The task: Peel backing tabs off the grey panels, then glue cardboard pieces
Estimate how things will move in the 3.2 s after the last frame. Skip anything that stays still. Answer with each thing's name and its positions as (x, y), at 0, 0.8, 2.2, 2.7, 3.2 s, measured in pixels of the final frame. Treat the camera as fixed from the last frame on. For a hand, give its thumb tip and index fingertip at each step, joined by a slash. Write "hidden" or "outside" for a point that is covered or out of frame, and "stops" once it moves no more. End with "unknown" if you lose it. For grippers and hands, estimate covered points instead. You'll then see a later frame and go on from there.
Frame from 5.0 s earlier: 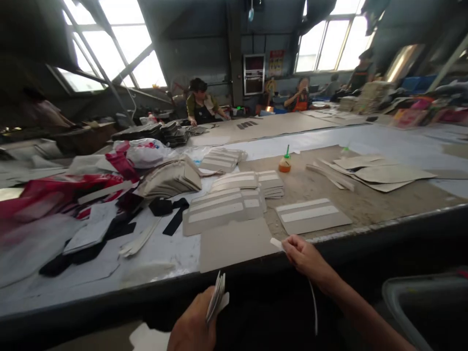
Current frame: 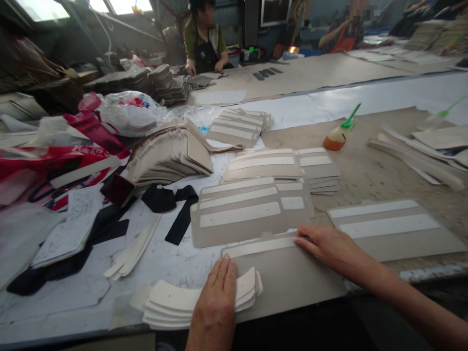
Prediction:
narrow white strip: (262, 245) (263, 245) (279, 239) (282, 241) (269, 246)
left hand: (214, 295)/(234, 262) (216, 285)/(232, 253) unknown
right hand: (298, 238)/(302, 245) (296, 238)/(302, 246) (300, 243)/(294, 235) (306, 248)/(295, 237) (282, 260)/(279, 247)

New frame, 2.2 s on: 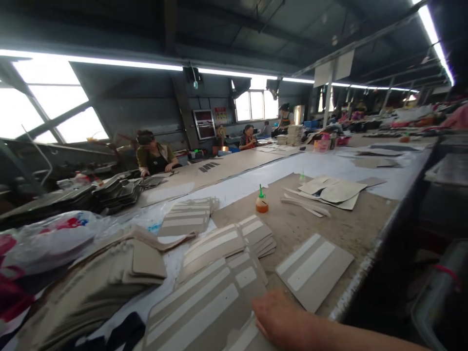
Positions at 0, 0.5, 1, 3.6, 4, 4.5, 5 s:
narrow white strip: (245, 334) (248, 335) outside outside outside outside outside
right hand: (263, 324)/(258, 318) (268, 328)/(258, 320) outside/(244, 346) outside outside stops

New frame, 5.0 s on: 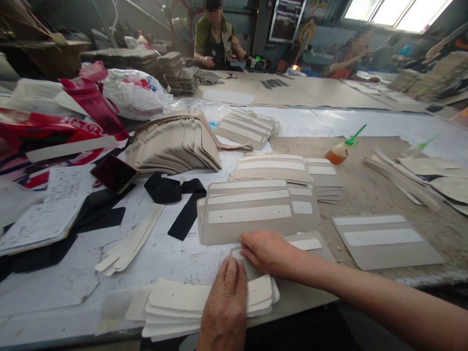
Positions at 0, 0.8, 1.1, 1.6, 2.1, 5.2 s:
left hand: (233, 288)/(242, 265) (232, 285)/(243, 262) (229, 285)/(245, 258) (233, 278)/(246, 257) (231, 277)/(250, 254) unknown
right hand: (243, 251)/(247, 251) (254, 250)/(255, 249) (254, 251)/(253, 249) (275, 244)/(276, 245) (274, 244)/(273, 245) (283, 221)/(281, 203)

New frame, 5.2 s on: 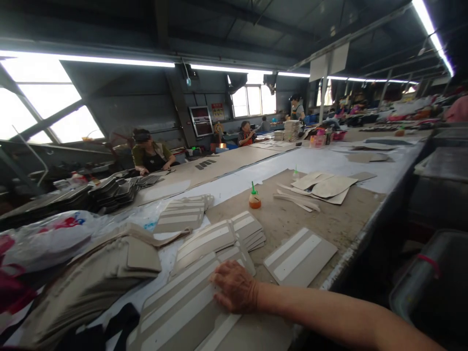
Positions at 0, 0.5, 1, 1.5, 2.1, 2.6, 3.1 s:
right hand: (214, 303)/(208, 284) outside outside outside outside outside outside

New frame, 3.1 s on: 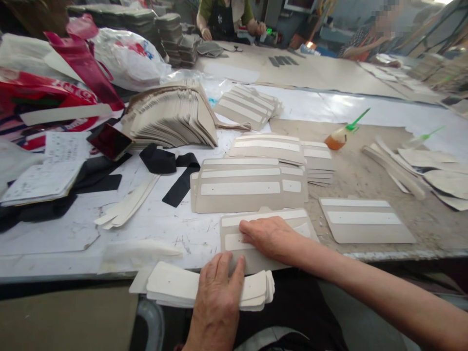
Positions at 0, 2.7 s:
right hand: (245, 237)/(244, 235) (309, 230)/(307, 223)

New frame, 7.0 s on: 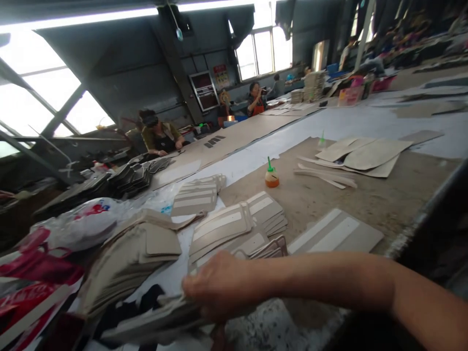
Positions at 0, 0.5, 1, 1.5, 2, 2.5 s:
bundle of white strips: hidden (213, 315) (219, 319) (238, 329) (232, 330) (227, 331)
narrow white strip: hidden (215, 210) (212, 212) (197, 227) (211, 257) (201, 266)
wide white strip: hidden (217, 223) (215, 227) (203, 246) (219, 272) (209, 283)
grey panel: (183, 312) (217, 227) (216, 231) (206, 247) (221, 276) (212, 285)
stack of grey panels with white strips: (186, 320) (223, 232) (221, 234) (209, 242) (224, 278) (216, 283)
right hand: (203, 311)/(196, 296) (219, 219)/(220, 212) (217, 224)/(217, 215) (208, 236)/(203, 227) (221, 262)/(213, 245) (212, 273)/(194, 251)

